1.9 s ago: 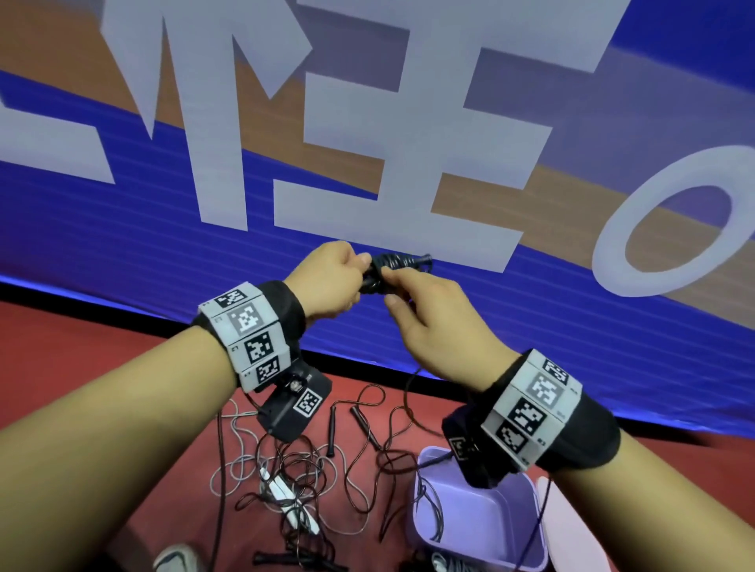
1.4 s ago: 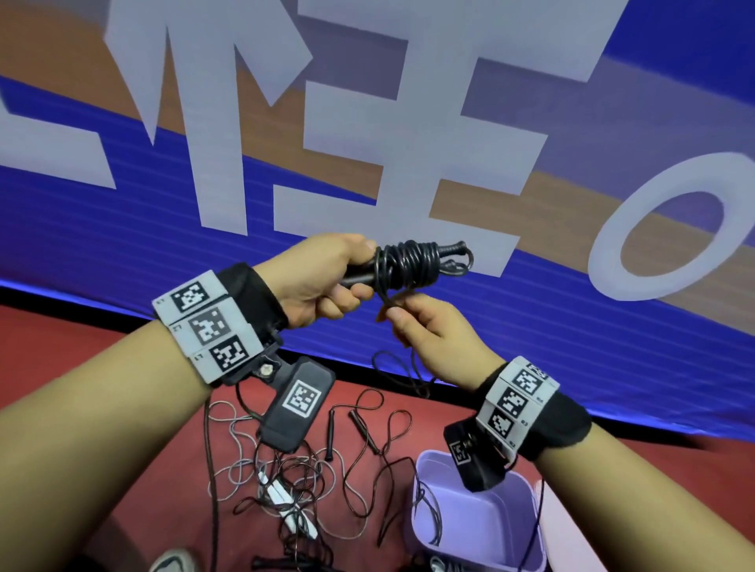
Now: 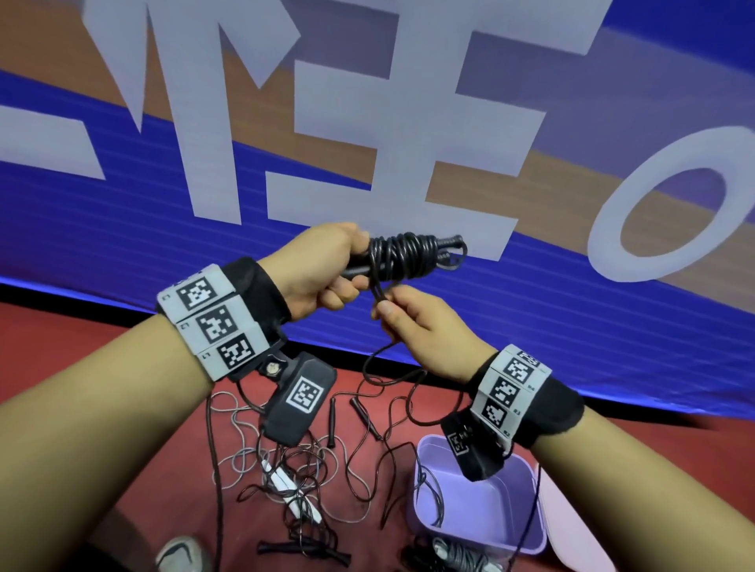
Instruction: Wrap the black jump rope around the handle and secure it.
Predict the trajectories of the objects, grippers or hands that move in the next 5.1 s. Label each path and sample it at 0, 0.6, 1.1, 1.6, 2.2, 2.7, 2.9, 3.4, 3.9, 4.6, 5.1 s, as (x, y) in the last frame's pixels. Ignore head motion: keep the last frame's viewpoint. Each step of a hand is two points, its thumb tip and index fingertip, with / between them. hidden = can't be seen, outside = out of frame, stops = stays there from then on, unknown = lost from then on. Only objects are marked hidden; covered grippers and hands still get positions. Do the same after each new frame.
black jump rope: (401, 257) (397, 334) (384, 275) (399, 243) (402, 351) (381, 303) (371, 265) (387, 235) (405, 247) (387, 263) (393, 260)
left hand: (362, 239)/(366, 252) (390, 299)/(367, 309) (379, 248)/(361, 259) (358, 216)/(356, 241) (399, 303)/(367, 310) (364, 264)/(349, 277) (353, 232)/(339, 251) (346, 219)/(360, 247) (378, 260)/(378, 276) (389, 246)/(395, 242) (387, 261)/(400, 233)
right hand: (379, 302)/(376, 320) (401, 306)/(422, 312) (398, 279)/(395, 290) (375, 296)/(361, 326) (389, 329)/(405, 346) (401, 286)/(397, 292) (393, 286)/(379, 269) (387, 275)/(389, 277) (401, 264)/(394, 259) (397, 288)/(394, 253) (415, 263)/(430, 249)

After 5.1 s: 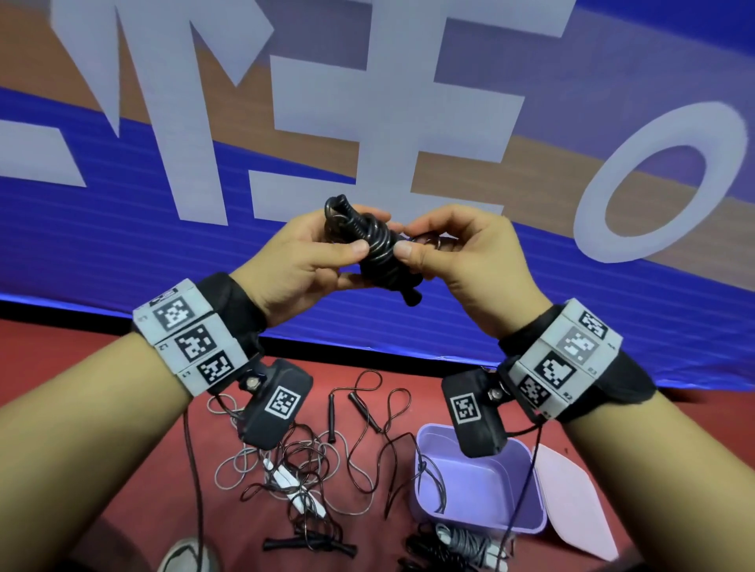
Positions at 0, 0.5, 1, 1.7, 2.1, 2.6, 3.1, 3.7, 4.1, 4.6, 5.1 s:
black jump rope: (376, 250) (375, 251) (400, 252) (429, 280) (419, 276) (396, 269) (398, 273) (403, 286) (405, 295) (403, 278) (412, 278)
left hand: (370, 252)/(383, 223) (399, 289)/(397, 235) (405, 279)/(411, 228) (407, 281)/(409, 264) (401, 286)/(403, 285) (379, 284)/(373, 281) (388, 299)/(384, 275) (384, 303)/(385, 289) (385, 308)/(383, 301) (384, 299)/(383, 296) (398, 299)/(400, 296)
right hand: (398, 252)/(412, 238) (410, 267)/(410, 239) (424, 261)/(431, 247) (420, 296)/(440, 263) (408, 292)/(423, 262) (388, 285)/(400, 261) (397, 284)/(401, 262) (389, 296)/(400, 279) (385, 300)/(397, 294) (403, 293)/(411, 288) (414, 295)/(422, 279)

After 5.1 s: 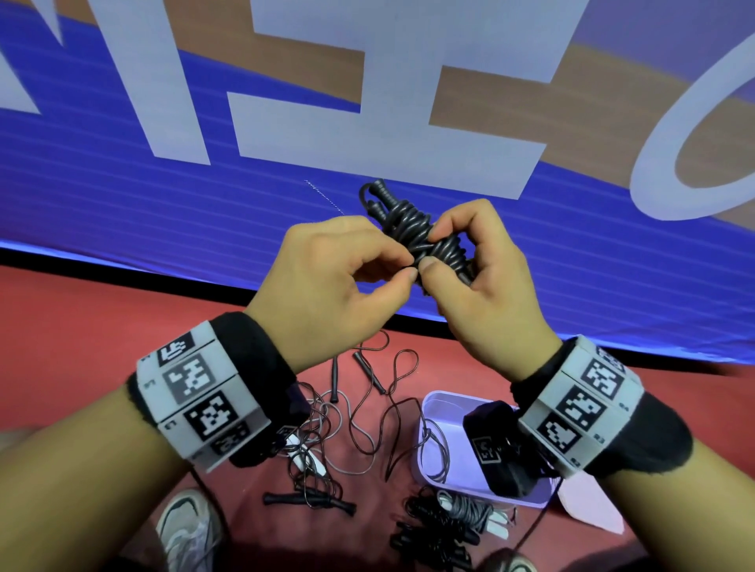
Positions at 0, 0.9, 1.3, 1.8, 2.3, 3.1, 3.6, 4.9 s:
black jump rope: (423, 239) (408, 248) (421, 248) (441, 247) (430, 250) (428, 241) (419, 246) (432, 249)
left hand: (404, 267)/(407, 262) (397, 283)/(381, 276) (398, 278)/(386, 270) (400, 232)/(400, 238) (389, 232)/(368, 259) (348, 272)/(400, 245) (398, 254)/(383, 293) (335, 281)/(373, 241)
right hand: (425, 262)/(438, 241) (412, 267)/(416, 263) (447, 247)/(446, 242) (460, 233)/(467, 238) (394, 288)/(440, 237) (424, 251)/(437, 233) (412, 250)/(436, 249) (429, 257)/(448, 249)

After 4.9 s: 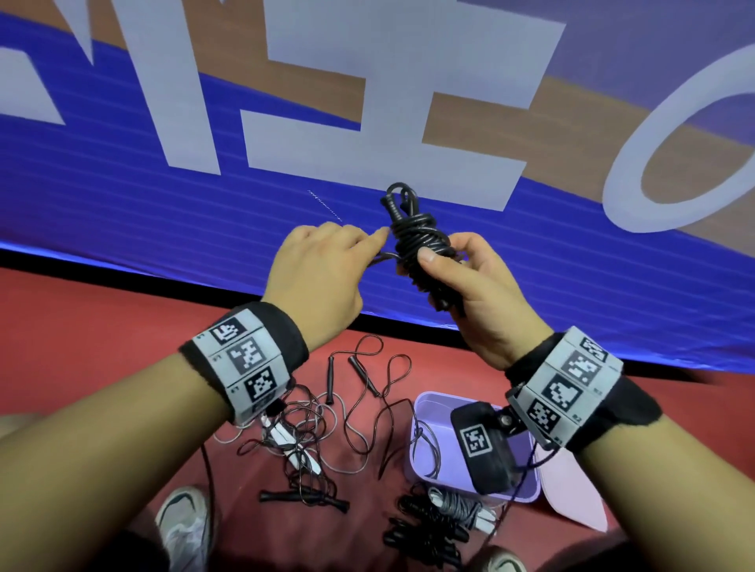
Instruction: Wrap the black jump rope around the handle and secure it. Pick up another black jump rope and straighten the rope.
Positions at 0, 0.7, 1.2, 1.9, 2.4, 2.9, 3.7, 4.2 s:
black jump rope: (422, 245) (415, 275) (453, 242) (507, 344) (522, 495) (459, 535) (423, 545) (423, 545)
left hand: (337, 276)/(372, 242) (404, 276)/(384, 288) (389, 277)/(366, 303) (402, 341)/(412, 258) (446, 469)/(443, 395) (413, 525)/(428, 502) (336, 487)/(338, 486) (287, 507)/(291, 476)
right hand: (420, 252)/(436, 247) (405, 312)/(418, 271) (435, 287)/(435, 258) (470, 361)/(494, 331) (500, 493)/(512, 471) (458, 556)/(454, 531) (396, 501)/(392, 491) (336, 503)/(342, 487)

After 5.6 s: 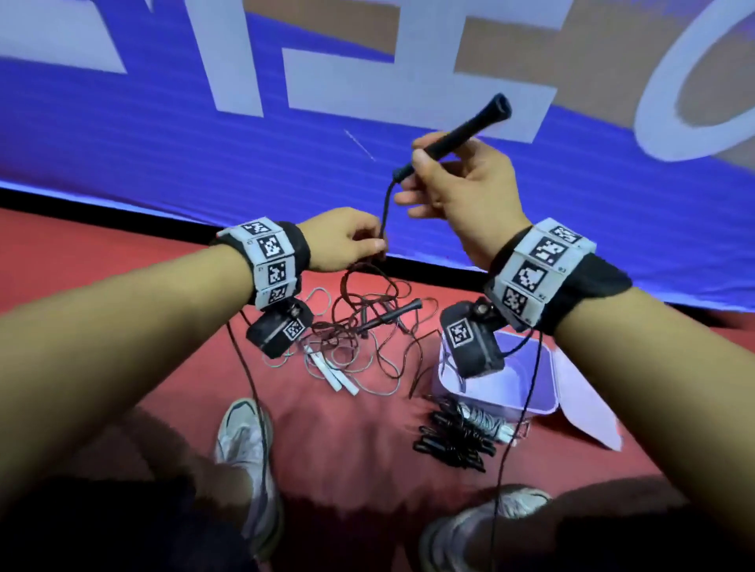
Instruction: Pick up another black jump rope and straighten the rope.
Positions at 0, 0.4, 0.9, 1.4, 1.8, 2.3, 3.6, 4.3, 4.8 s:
black jump rope: (377, 269) (311, 238) (313, 195) (362, 189) (369, 184) (363, 185) (374, 199) stops
left hand: (380, 244)/(379, 251) (355, 186)/(355, 201) (337, 131)/(350, 131) (373, 163)/(377, 162) (365, 163)/(360, 171) (373, 134)/(376, 153) (379, 186)/(363, 168) (392, 175)/(383, 164) (389, 149)/(390, 157)
right hand: (416, 158)/(417, 150) (413, 206)/(373, 181) (416, 163)/(428, 136) outside outside (437, 53)/(450, 27) (469, 33)/(471, 49) (405, 117)/(409, 126) (426, 103)/(429, 122)

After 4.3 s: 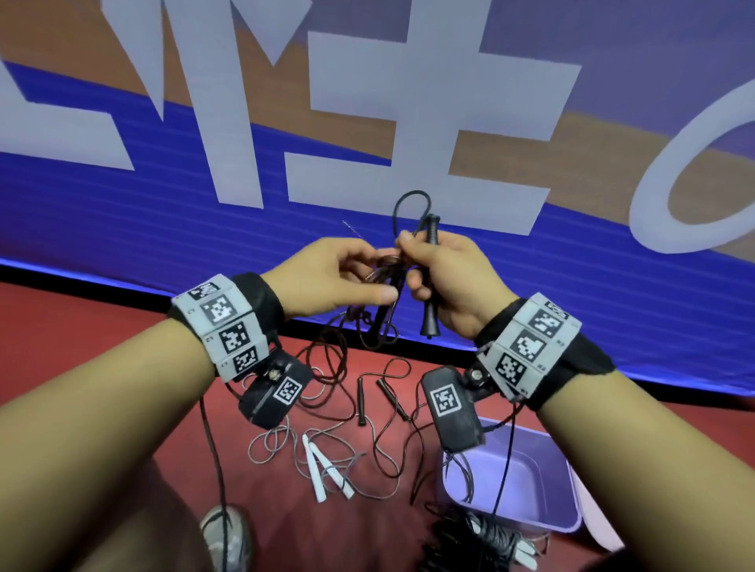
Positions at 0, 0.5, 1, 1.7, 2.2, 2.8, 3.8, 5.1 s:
black jump rope: (377, 301) (376, 300) (376, 300) (386, 312) (385, 315) (376, 282) (373, 320) (372, 304)
left hand: (388, 292)/(379, 277) (385, 266)/(386, 273) (381, 280)/(377, 260) (408, 288)/(406, 261) (397, 282)/(398, 289) (353, 262)/(367, 265) (386, 291)/(395, 255) (371, 260)/(380, 245)
right hand: (401, 236)/(406, 246) (422, 223)/(426, 242) (431, 229)/(436, 246) (431, 236)/(428, 251) (402, 279)/(415, 282) (425, 292)/(417, 276) (395, 284)/(394, 280) (436, 297)/(439, 301)

